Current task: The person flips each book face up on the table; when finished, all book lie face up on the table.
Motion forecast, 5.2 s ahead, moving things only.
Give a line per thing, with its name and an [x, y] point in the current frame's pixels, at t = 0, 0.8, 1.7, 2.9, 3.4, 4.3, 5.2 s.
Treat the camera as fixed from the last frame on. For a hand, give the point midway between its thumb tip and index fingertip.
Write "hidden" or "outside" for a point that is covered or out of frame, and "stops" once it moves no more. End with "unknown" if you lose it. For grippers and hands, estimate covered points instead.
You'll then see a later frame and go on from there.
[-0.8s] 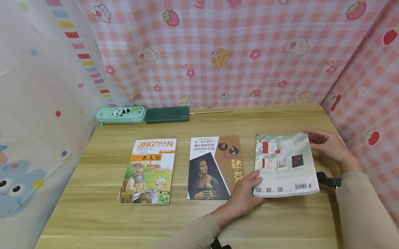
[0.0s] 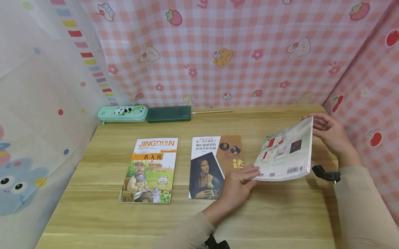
white magazine with purple cover picture: [286, 152] [283, 144] [279, 155] [271, 166] [274, 166] [274, 166] [283, 166]
left hand: [256, 174] [258, 173] [268, 190] [272, 198] [261, 179] [246, 160] [258, 177]
right hand: [300, 123] [304, 111] [288, 118] [272, 129] [281, 135] [298, 142] [285, 135]

